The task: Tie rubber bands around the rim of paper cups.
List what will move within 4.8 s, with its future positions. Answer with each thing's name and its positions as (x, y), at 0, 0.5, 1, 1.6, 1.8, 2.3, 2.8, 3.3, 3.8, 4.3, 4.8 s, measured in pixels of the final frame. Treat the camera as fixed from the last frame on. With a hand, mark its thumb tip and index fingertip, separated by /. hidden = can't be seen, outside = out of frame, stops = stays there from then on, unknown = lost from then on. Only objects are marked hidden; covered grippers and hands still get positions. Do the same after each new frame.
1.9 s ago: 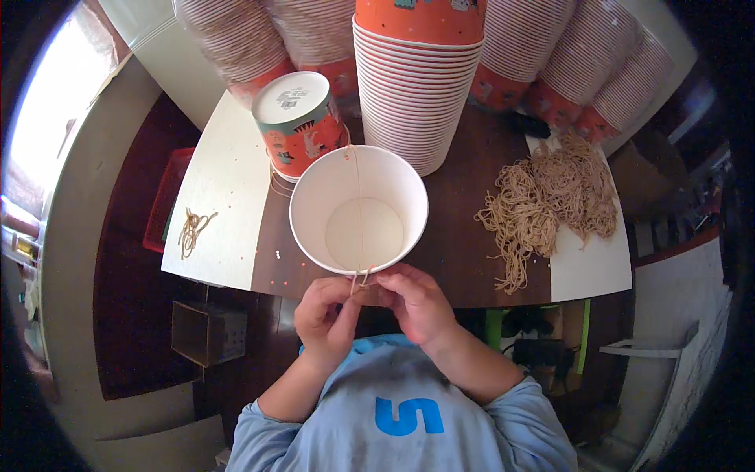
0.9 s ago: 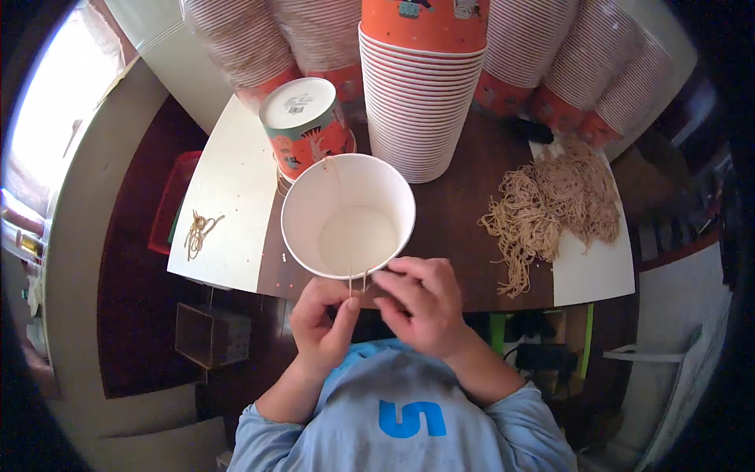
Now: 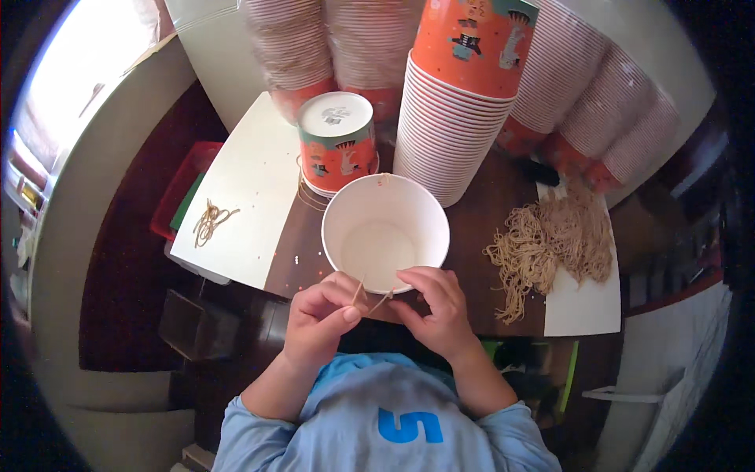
orange printed paper cup: (385, 234) (383, 246) (341, 220) (321, 121) (330, 130) (340, 135) stops
orange printed paper cup: (474, 42) (474, 42) (474, 42) (474, 42) (474, 42) (474, 42) (466, 25) (642, 44) (405, 256) (414, 271) (414, 271)
tan twine string: (365, 302) (367, 245) (368, 275) (329, 171) (337, 195) (353, 201) hidden hidden hidden hidden hidden
tan twine string: hidden hidden hidden hidden hidden hidden hidden hidden (508, 242) (506, 223) (444, 277)
left hand: (354, 315)/(356, 311) (335, 260)/(308, 213) (282, 267)/(304, 244) (320, 158)/(289, 112) (331, 155)/(304, 129) (339, 210)/(313, 179) (458, 123)/(401, 64) (422, 151)/(394, 110) (344, 248)/(362, 210) (354, 258)/(350, 225) (428, 265)/(425, 279)
right hand: (399, 302)/(402, 277) (440, 267)/(453, 230) (421, 209)/(409, 180) (349, 131)/(366, 98) (357, 133)/(366, 122) (453, 94)/(486, 51) (487, 1)/outside unknown

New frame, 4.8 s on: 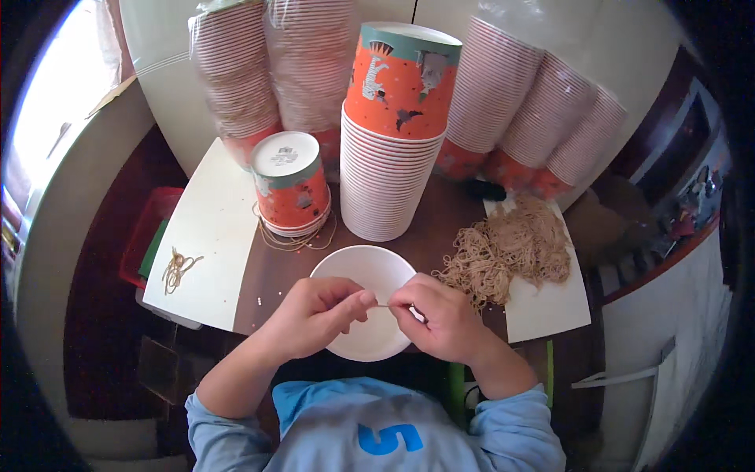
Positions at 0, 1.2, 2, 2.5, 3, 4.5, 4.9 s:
orange printed paper cup: (363, 302) (363, 302) (365, 298) (354, 320) (361, 322) (357, 347) (364, 336)
tan twine string: (389, 306) (437, 325) (419, 286) (412, 313) (422, 325) (407, 309) (411, 303)
left hand: (372, 297)/(373, 309) (374, 377)/(384, 370) (316, 289)/(311, 264) (309, 296)/(316, 277) (305, 325)/(308, 294) (318, 302)/(329, 273) (333, 295)/(341, 281)
right hand: (396, 311)/(396, 302) (403, 369)/(404, 360) (414, 293)/(417, 284) (399, 313)/(402, 307) (410, 320)/(413, 316) (394, 311)/(394, 307) (401, 306)/(401, 301)

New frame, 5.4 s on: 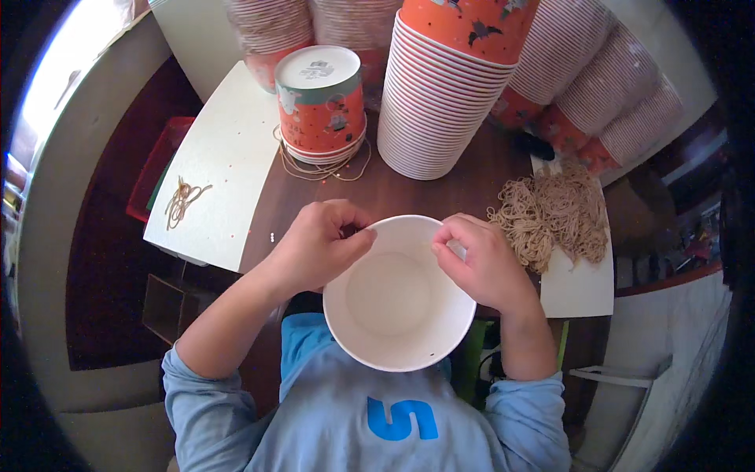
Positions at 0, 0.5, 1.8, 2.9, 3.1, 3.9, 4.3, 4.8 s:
orange printed paper cup: (399, 293) (398, 299) (428, 261) (430, 251) stops
tan twine string: (448, 248) (448, 253) (422, 210) (490, 243) (490, 243) (487, 240) (483, 234) (478, 229)
left hand: (369, 238)/(367, 231) (370, 241)/(361, 235) (372, 260)/(363, 224) (354, 249)/(360, 234) stops
right hand: (440, 248)/(447, 243) (440, 254)/(443, 250) (430, 209)/(432, 198) (389, 236)/(388, 233) (388, 237)/(386, 234) stops

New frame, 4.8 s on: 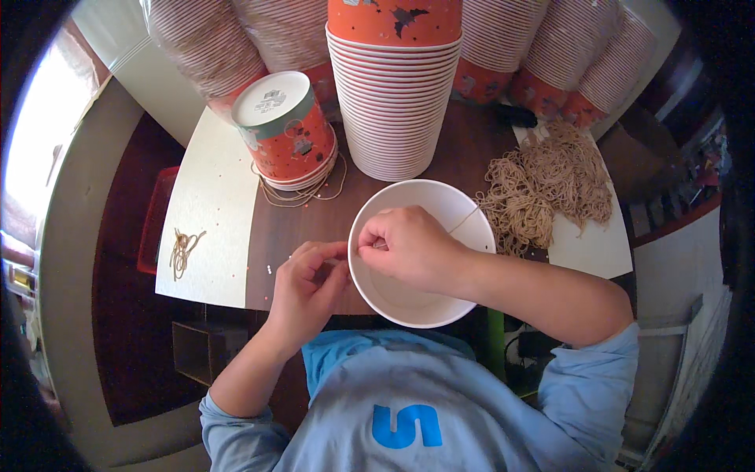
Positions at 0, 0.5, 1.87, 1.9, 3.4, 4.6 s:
orange printed paper cup: (421, 254) (421, 220) (361, 206) stops
tan twine string: (461, 222) (363, 238) (384, 272) (384, 271) (358, 265) (363, 269)
left hand: (345, 267)/(347, 253) (341, 244)/(346, 243) (379, 307)/(375, 281) (381, 304)/(382, 277) (352, 283)/(360, 287) (362, 301)/(355, 286)
right hand: (366, 251)/(367, 249) (383, 229)/(374, 204) (391, 305)/(390, 300) (392, 306)/(389, 301) (366, 277)/(350, 266) (372, 283)/(362, 282)

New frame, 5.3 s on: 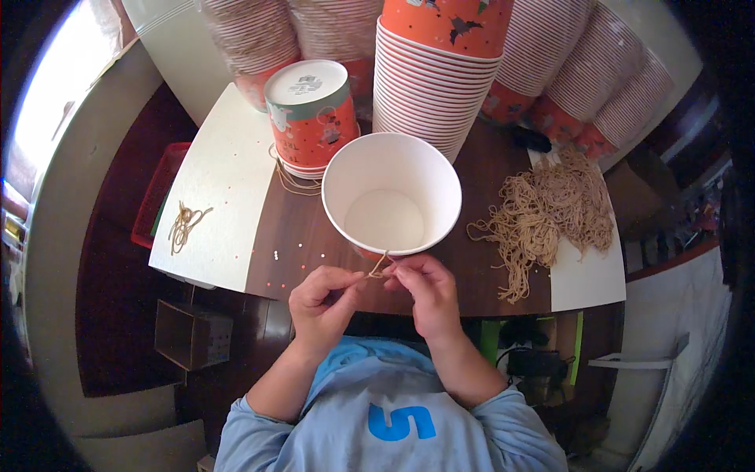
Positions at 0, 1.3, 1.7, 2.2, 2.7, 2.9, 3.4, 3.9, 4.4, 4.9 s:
orange printed paper cup: (392, 195) (392, 195) (392, 195) (392, 195) (392, 195) (392, 195) (392, 195) (364, 218) (439, 232) (444, 228)
tan twine string: (379, 268) (378, 267) (383, 265) (384, 269) (385, 267) (383, 272) (379, 282) (391, 362) (407, 268) (433, 257)
left hand: (356, 286)/(358, 277) (367, 274)/(369, 280) (366, 275)/(372, 279) (367, 278)/(373, 273) (376, 286)/(377, 277) (370, 287)/(375, 286) (368, 334)/(365, 335) (350, 466)/(364, 456) (305, 274)/(306, 280) (375, 249)/(389, 278)
right hand: (403, 267)/(393, 265) (400, 273)/(398, 270) (387, 279)/(384, 272) (388, 279)/(387, 274) (390, 279)/(392, 277) (393, 277)/(394, 276) (384, 318)/(374, 312) (417, 276)/(417, 269) (489, 267)/(483, 207) (465, 235)/(459, 232)

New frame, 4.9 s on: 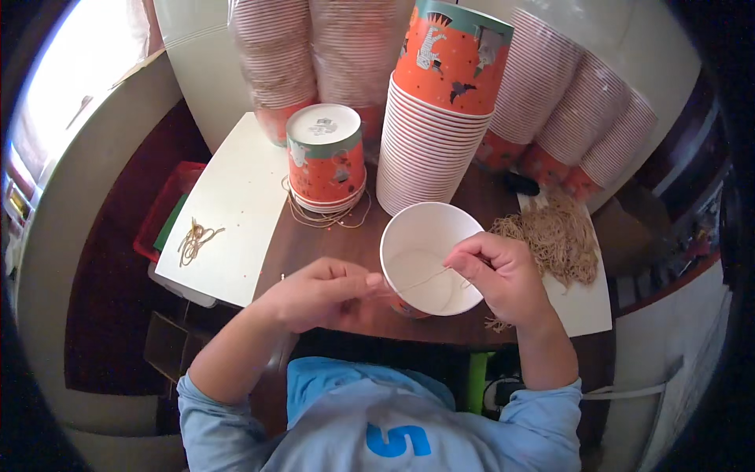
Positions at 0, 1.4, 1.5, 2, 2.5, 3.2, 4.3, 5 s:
orange printed paper cup: (434, 260) (434, 260) (434, 260) (434, 260) (434, 260) (413, 270) (420, 270) (423, 269)
tan twine string: (425, 280) (462, 290) (462, 289) (474, 281) (451, 282) (428, 308) (467, 268) (472, 267)
left hand: (377, 271)/(386, 298) (389, 328)/(397, 341) (391, 332)/(398, 342) (398, 346)/(407, 336) (376, 259)/(369, 247) (365, 270)/(364, 248) (351, 278)/(353, 267) (353, 276)/(355, 263)
right hand: (452, 261)/(447, 260) (410, 336)/(409, 327) (411, 339)/(410, 330) (422, 334)/(419, 329) (407, 250)/(407, 250) (399, 273)/(405, 269) (374, 269)/(374, 269) (371, 269)/(371, 268)

